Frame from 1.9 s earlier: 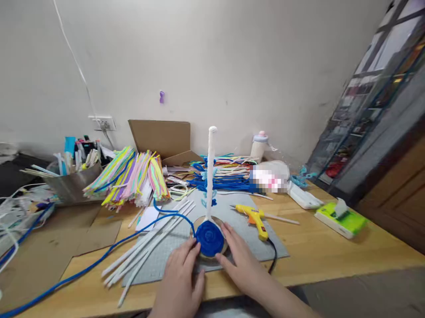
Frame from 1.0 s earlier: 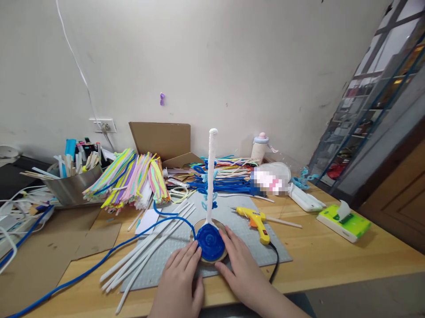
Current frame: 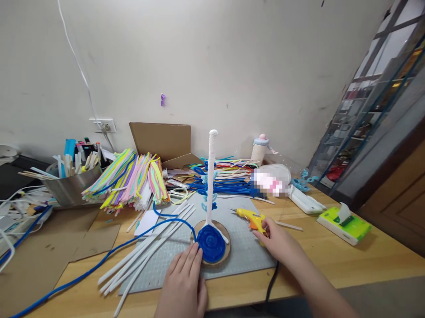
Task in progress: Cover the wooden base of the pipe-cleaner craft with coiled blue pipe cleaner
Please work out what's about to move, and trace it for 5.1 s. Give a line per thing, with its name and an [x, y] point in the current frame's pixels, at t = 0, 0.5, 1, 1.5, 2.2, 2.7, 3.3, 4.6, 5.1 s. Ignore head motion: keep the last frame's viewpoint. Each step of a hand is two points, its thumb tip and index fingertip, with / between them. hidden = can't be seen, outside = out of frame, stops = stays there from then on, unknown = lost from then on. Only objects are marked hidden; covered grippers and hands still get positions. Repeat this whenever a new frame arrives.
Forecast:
yellow hot glue gun: [255, 220] [255, 220] [255, 220] [253, 219] [267, 212] [292, 192] [215, 223] [257, 221] [262, 224]
pipe-cleaner craft with white stem and round wooden base: [211, 236] [211, 236] [211, 236] [211, 236] [211, 236] [211, 236] [210, 242] [218, 226] [218, 226]
left hand: [197, 277]/[205, 250] [196, 278]/[205, 251] [195, 275]/[203, 250] [196, 275]/[204, 250] [195, 276]/[204, 250] [195, 276]/[204, 252] [195, 277]/[205, 251] [201, 268]/[201, 245] [150, 235]/[150, 230]
right hand: [255, 229]/[262, 232] [252, 182]/[251, 185] [231, 188]/[233, 184] [249, 221]/[265, 233] [265, 222]/[261, 218] [282, 198]/[276, 195] [214, 234]/[211, 233] [252, 216]/[248, 212] [256, 224]/[255, 219]

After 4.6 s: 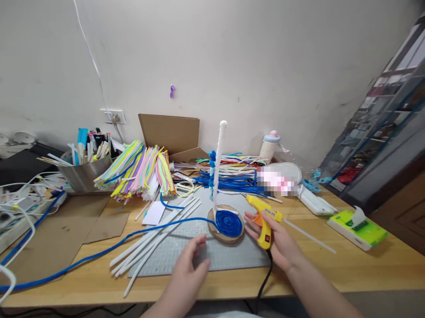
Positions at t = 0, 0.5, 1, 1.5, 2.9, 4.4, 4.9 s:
yellow hot glue gun: [264, 217] [269, 221] [278, 219] [279, 221] [336, 209] hidden [346, 207]
long blue pipe-cleaner strand: [123, 239] [123, 239] [120, 227] [210, 234] [331, 215] hidden [325, 239]
left hand: [206, 259]/[207, 237] [158, 224]/[158, 219] [131, 223]/[134, 218] [205, 210]/[219, 205] [216, 227]/[222, 214] [258, 246]/[268, 233] [313, 232]/[313, 233]
right hand: [259, 212]/[255, 208] [264, 220]/[262, 215] [267, 222]/[268, 215] [281, 227]/[276, 229] [334, 209]/[335, 206] unknown

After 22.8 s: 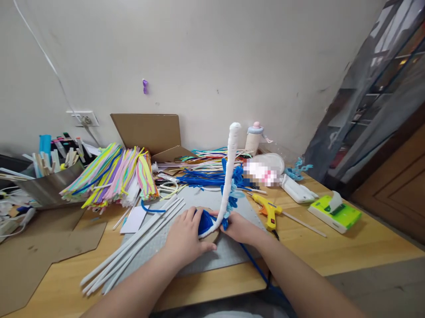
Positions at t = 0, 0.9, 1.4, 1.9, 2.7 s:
left hand: [215, 241]/[205, 210] [206, 217]/[211, 215] [205, 218]/[210, 216] [205, 218]/[208, 212] [209, 216]/[213, 220]
right hand: [217, 227]/[206, 221] [221, 227]/[215, 229] [221, 226]/[218, 232] stops

